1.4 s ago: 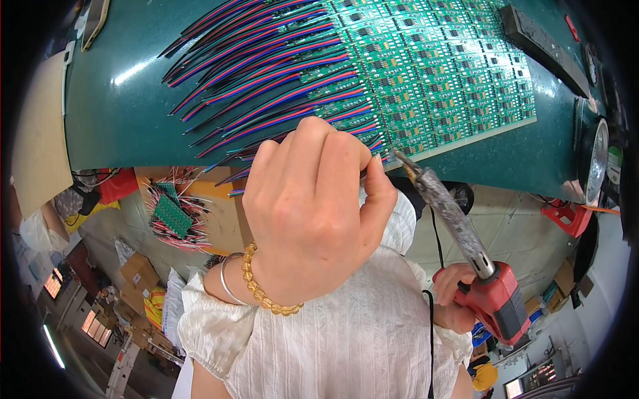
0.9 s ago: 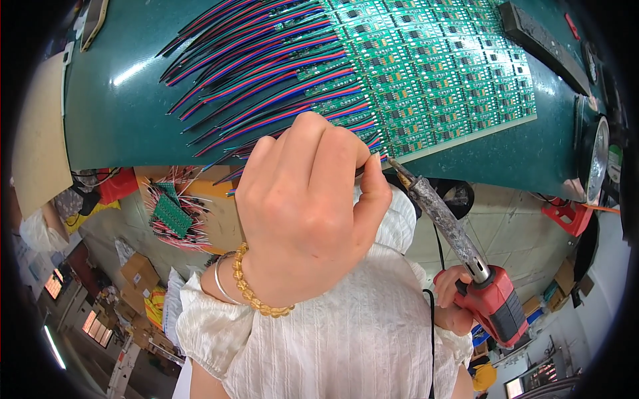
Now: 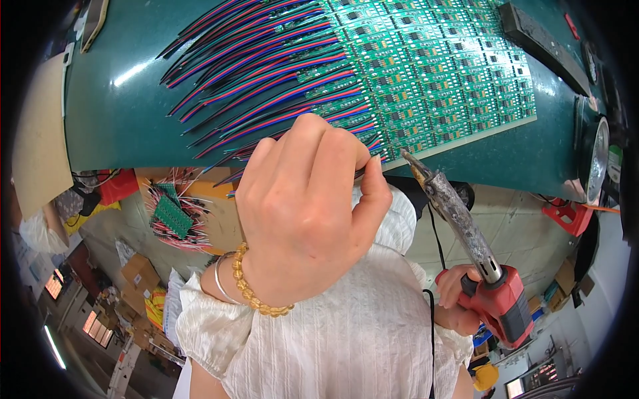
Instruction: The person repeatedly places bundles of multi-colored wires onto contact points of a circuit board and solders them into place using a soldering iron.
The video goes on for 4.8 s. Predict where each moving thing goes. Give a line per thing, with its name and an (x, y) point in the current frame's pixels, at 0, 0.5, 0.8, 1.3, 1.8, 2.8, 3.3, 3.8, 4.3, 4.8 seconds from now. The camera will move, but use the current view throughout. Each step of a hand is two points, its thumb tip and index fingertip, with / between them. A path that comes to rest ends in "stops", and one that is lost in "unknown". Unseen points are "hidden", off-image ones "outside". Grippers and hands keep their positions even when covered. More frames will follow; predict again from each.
red-handled soldering gun: (481, 259) (473, 253) (484, 254) (497, 249) (529, 215) (544, 165) (539, 125) (513, 128) (526, 128) (524, 132)
multi-colored ribbon wire: (361, 171) (357, 168) (359, 169) (363, 169) (357, 166) (291, 177) stops
right hand: (452, 338)/(451, 301) (444, 311)/(446, 292) (445, 312)/(447, 294) (472, 327)/(466, 275) (504, 313)/(507, 222) (507, 255)/(493, 235) (565, 260)/(524, 148) (557, 249)/(507, 164) (558, 267)/(522, 154) (555, 268)/(525, 163)

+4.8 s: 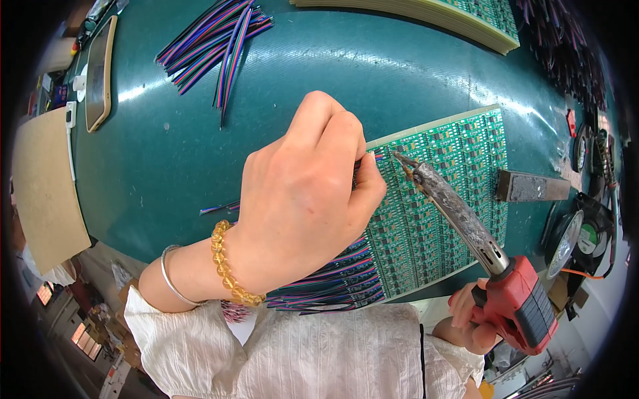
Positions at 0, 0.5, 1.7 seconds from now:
red-handled soldering gun: (490, 255) (482, 257) (508, 254)
multi-colored ribbon wire: (357, 165) (357, 166) (318, 169)
left hand: (354, 160)/(347, 157) (353, 161)/(346, 158) (293, 58)/(262, 57)
right hand: (487, 349)/(487, 274) (486, 347)/(482, 275) (496, 330)/(497, 266)

